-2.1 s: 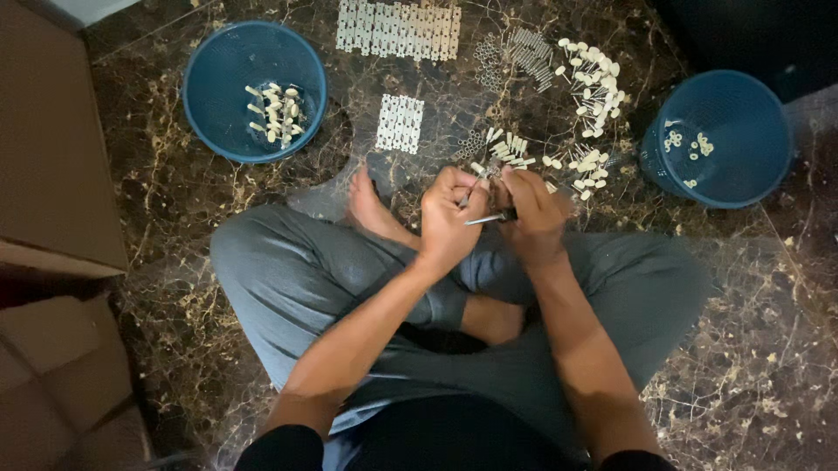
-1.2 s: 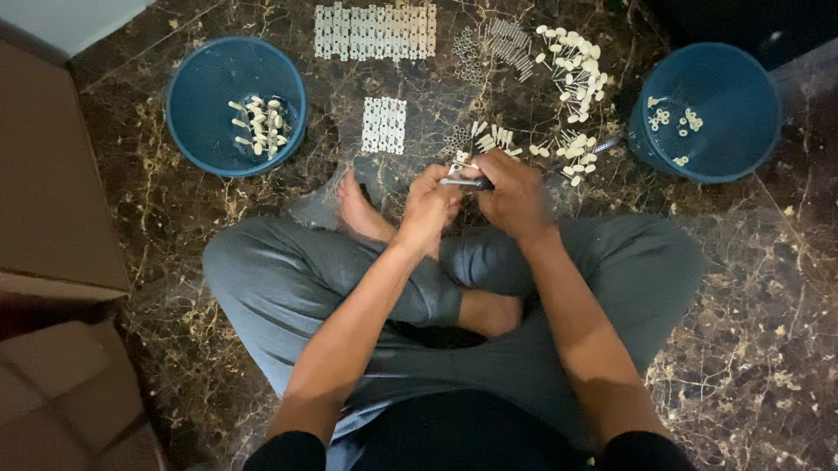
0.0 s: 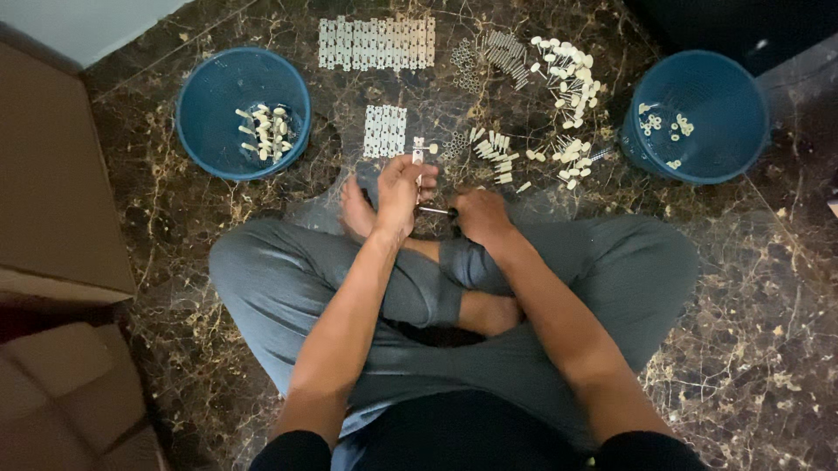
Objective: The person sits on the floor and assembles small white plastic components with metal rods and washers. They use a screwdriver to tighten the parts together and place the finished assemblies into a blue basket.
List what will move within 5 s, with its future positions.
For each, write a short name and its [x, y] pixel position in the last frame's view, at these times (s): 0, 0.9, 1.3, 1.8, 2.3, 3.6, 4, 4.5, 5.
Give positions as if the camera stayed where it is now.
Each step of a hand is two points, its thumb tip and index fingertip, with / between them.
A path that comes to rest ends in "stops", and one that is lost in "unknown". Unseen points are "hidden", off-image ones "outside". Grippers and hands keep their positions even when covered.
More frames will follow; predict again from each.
black-handled screwdriver: [446, 212] [468, 204] stops
perforated metal plate assembly: [418, 165] [428, 166] [425, 168] [439, 166] [444, 179] [452, 170] [456, 170] [460, 168] [463, 167]
left hand: [418, 164]/[423, 161] [428, 168]/[430, 158] [426, 174]/[430, 163] [438, 175]/[448, 168] [446, 183]/[455, 172] [451, 182]/[460, 166] [452, 185]/[462, 170] [453, 178]/[466, 178] [454, 179]/[466, 179]
right hand: [457, 202]/[456, 213] [587, 159]/[585, 158] [577, 166]/[584, 172] [575, 177]/[580, 176] [572, 179]/[574, 181] [472, 180]/[465, 176] [465, 177]/[462, 173] [470, 180]/[470, 183] [468, 179]/[477, 188]

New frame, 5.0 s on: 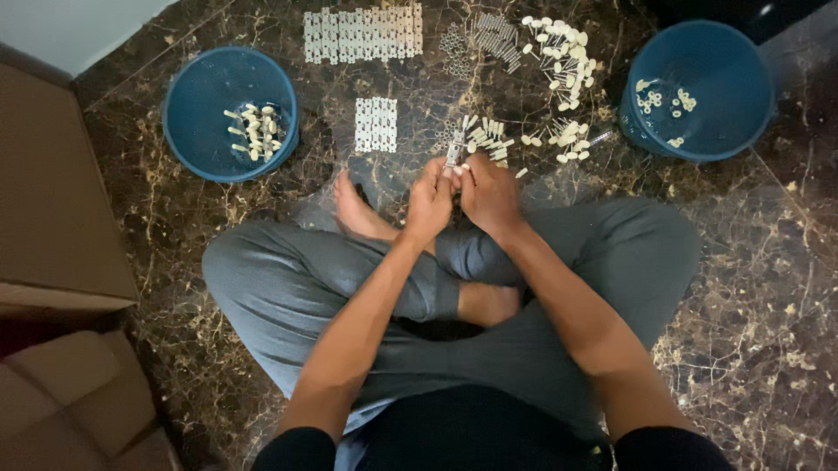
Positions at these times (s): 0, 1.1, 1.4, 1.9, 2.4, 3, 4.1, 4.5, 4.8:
perforated metal plate assembly: [453, 156] [445, 155] [433, 152] [431, 163] [435, 153] [444, 162] [453, 168] stops
metal rod with round white cap: [458, 170] [459, 164] [447, 160] [446, 159] [440, 157] [437, 165] [466, 169] [468, 169] [472, 173]
small white plastic sleeve: [521, 171] [521, 171] [521, 171] [521, 171] [512, 188] [458, 172] hidden hidden hidden
left hand: [444, 168]/[456, 168] [439, 168]/[453, 177] [430, 165]/[444, 173] [432, 170]/[431, 158] [433, 166]/[440, 151] [442, 171]/[454, 154] [459, 179]/[461, 164] stops
right hand: [458, 168]/[469, 177] [465, 165]/[458, 172] [516, 131]/[509, 136] [525, 176]/[521, 162] [523, 190]/[528, 197] [462, 172]/[461, 167] [460, 166]/[458, 162] [461, 168]/[459, 159] [462, 172]/[463, 160]

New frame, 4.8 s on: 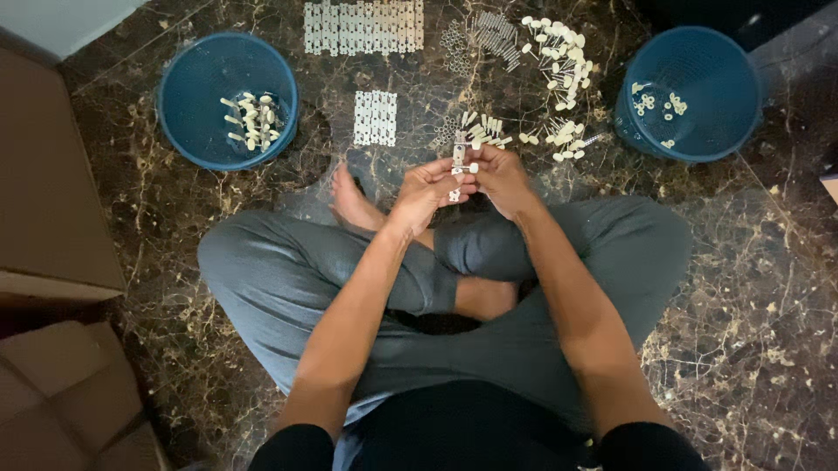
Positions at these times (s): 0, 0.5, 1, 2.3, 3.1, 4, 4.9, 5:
perforated metal plate assembly: [458, 165] [456, 165] [438, 158] [406, 144] [410, 137] [429, 143] stops
metal rod with round white cap: [473, 167] [472, 167] [455, 156] [415, 130] [423, 129] [442, 140] stops
left hand: [465, 176]/[467, 162] [465, 177]/[465, 163] [446, 169]/[453, 157] [408, 150]/[410, 133] [417, 151]/[417, 128] [436, 160]/[433, 144] stops
right hand: [462, 167]/[463, 155] [464, 160]/[460, 153] [470, 152]/[470, 146] [446, 157]/[448, 160] [442, 167]/[444, 169] [436, 150]/[439, 146] stops

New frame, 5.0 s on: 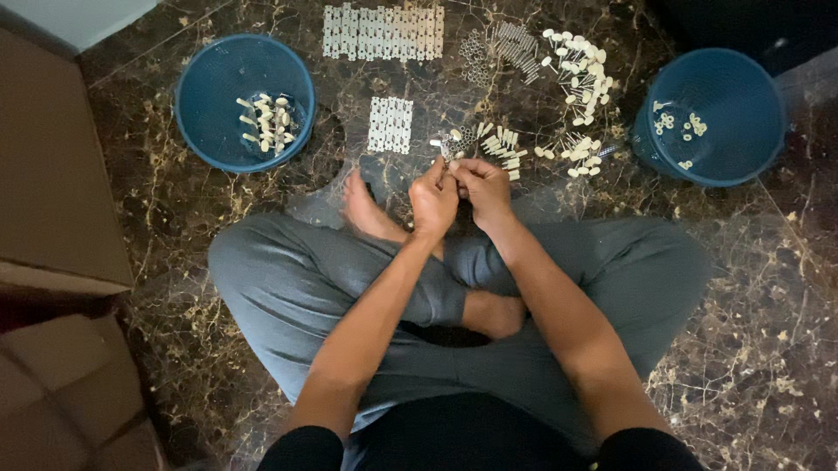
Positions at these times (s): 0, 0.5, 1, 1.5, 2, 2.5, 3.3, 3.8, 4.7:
black-handled screwdriver: hidden hidden hidden hidden hidden [453, 198] [482, 160] [479, 161] [479, 167]
perforated metal plate assembly: [445, 156] [445, 157] [448, 158] [449, 163] [444, 161] [429, 147] [440, 150] stops
metal rod with round white cap: [458, 154] [458, 156] [462, 155] [461, 156] [457, 153] [442, 138] [457, 149] stops
left hand: [450, 173]/[445, 158] [450, 175]/[448, 159] [450, 172]/[448, 157] [447, 169]/[448, 161] [441, 167]/[448, 157] [426, 151]/[430, 143] [436, 162]/[440, 151] [442, 162]/[449, 147] [443, 174]/[438, 153]
right hand: [451, 163]/[455, 161] [452, 165]/[454, 164] [453, 164]/[463, 163] [453, 163]/[461, 163] [464, 153]/[469, 156] [461, 197]/[462, 198] [489, 167]/[491, 159] [486, 165]/[489, 159] [490, 171]/[496, 168]

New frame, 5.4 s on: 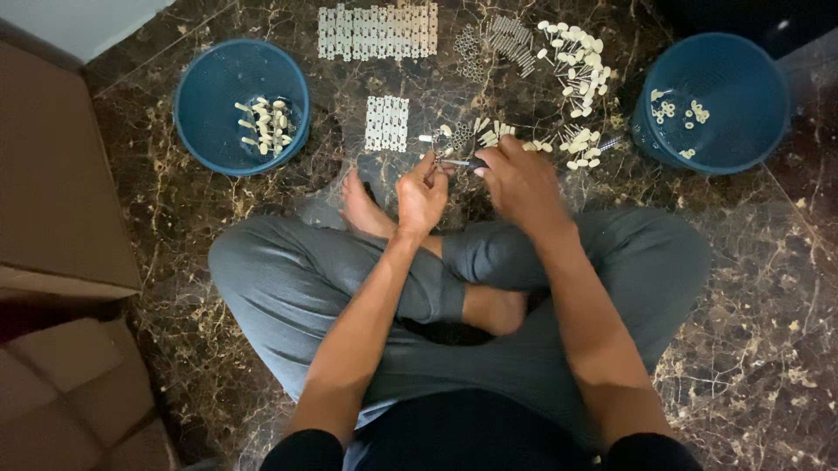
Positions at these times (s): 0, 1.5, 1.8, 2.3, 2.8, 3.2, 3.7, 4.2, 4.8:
black-handled screwdriver: [473, 164] [456, 176] [450, 180] [456, 170] [449, 178] [460, 171] [453, 178] stops
metal rod with round white cap: [448, 150] [436, 150] [435, 149] [432, 143] [428, 143] [435, 144] stops
left hand: [437, 170]/[433, 153] [421, 163]/[422, 144] [416, 161]/[419, 140] [418, 164]/[406, 133] stops
right hand: [477, 168]/[480, 161] [451, 187]/[462, 178] [459, 176]/[460, 195] [456, 175]/[459, 160] [458, 176]/[447, 185] [463, 176]/[465, 161] [459, 175]/[454, 193] [449, 184]/[459, 171] [455, 175]/[443, 193]

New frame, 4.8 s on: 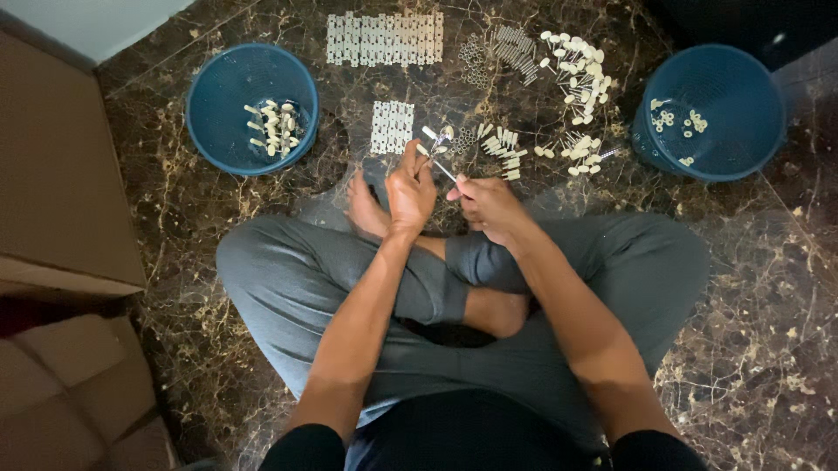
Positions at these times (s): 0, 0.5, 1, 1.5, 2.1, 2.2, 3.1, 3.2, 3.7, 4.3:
black-handled screwdriver: [456, 182] [517, 148] [497, 157] [497, 155] [501, 153] [496, 157] [494, 163] [495, 158] [494, 168] [490, 176]
perforated metal plate assembly: [431, 152] [439, 151] [452, 164] [455, 166] [454, 165] [456, 168] [462, 162] [462, 166] [457, 172] [458, 172]
metal rod with round white cap: [441, 149] [453, 150] [461, 158] [460, 158] [463, 157] [467, 160] [475, 160] stops
left hand: [427, 166]/[414, 137] [439, 164]/[425, 141] [450, 173]/[455, 153] [454, 176]/[466, 159] [452, 177]/[461, 158] [453, 178]/[462, 159] [460, 185]/[460, 160] stops
right hand: [459, 178]/[447, 196] [488, 168]/[493, 163] [467, 165]/[464, 158] [471, 159]/[470, 168] [466, 162]/[467, 162] [467, 161]/[467, 166] [476, 155]/[476, 180] [472, 156]/[474, 187] [477, 157]/[475, 177] [466, 166]/[473, 176]

